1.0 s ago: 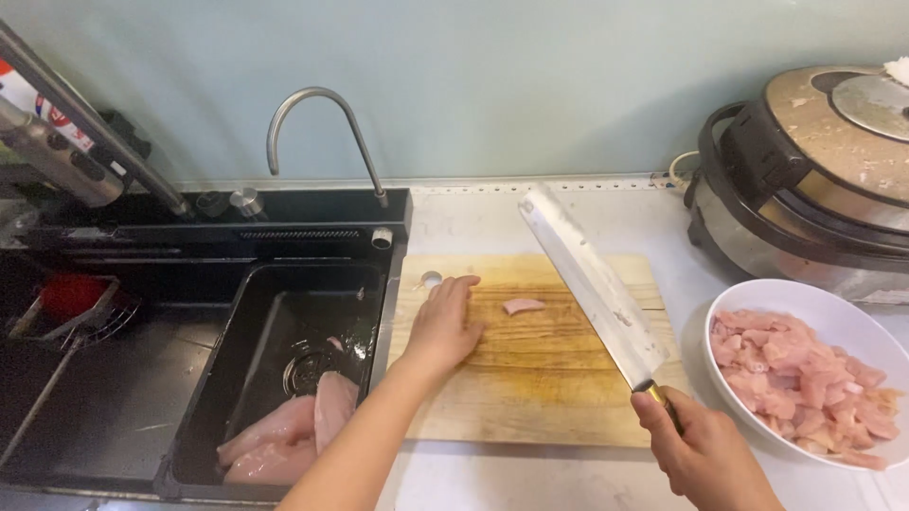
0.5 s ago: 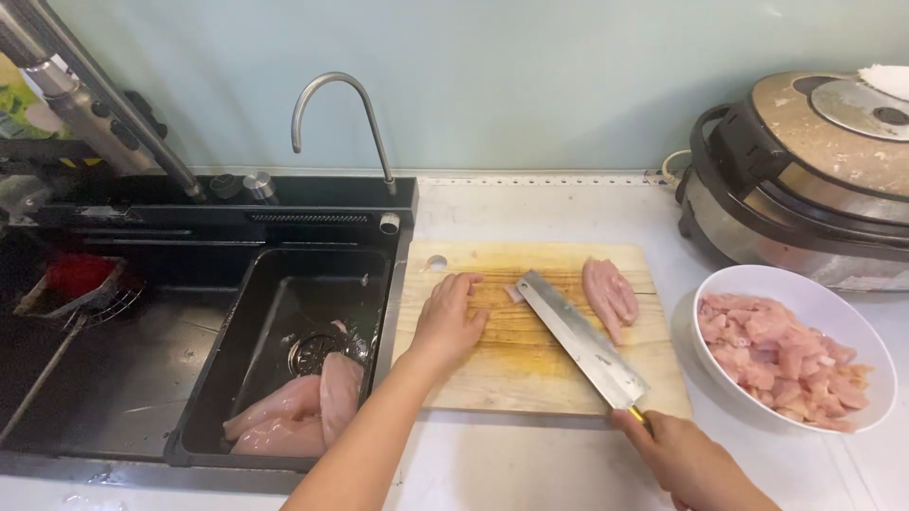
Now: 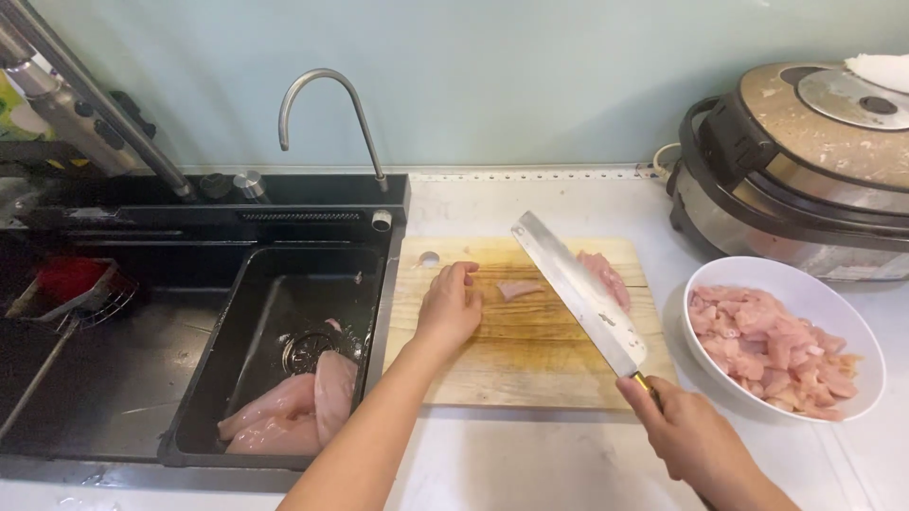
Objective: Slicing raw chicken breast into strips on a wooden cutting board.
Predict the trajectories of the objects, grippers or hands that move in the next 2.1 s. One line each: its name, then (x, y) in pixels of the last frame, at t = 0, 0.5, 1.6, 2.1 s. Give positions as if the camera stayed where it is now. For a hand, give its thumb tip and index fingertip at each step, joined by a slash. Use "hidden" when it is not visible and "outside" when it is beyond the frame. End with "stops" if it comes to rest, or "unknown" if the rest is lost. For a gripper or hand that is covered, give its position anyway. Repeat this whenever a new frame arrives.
steel cleaver knife: (585, 302) (606, 291) (637, 292) (622, 291)
small raw chicken strip: (520, 288) (534, 291) (596, 263) hidden
left hand: (478, 300)/(473, 273) (519, 303)/(530, 275) (586, 288)/(587, 256) (578, 235)/(573, 213)
right hand: (623, 382)/(643, 416) (641, 350)/(648, 395) (655, 358)/(652, 400) (634, 365)/(639, 386)

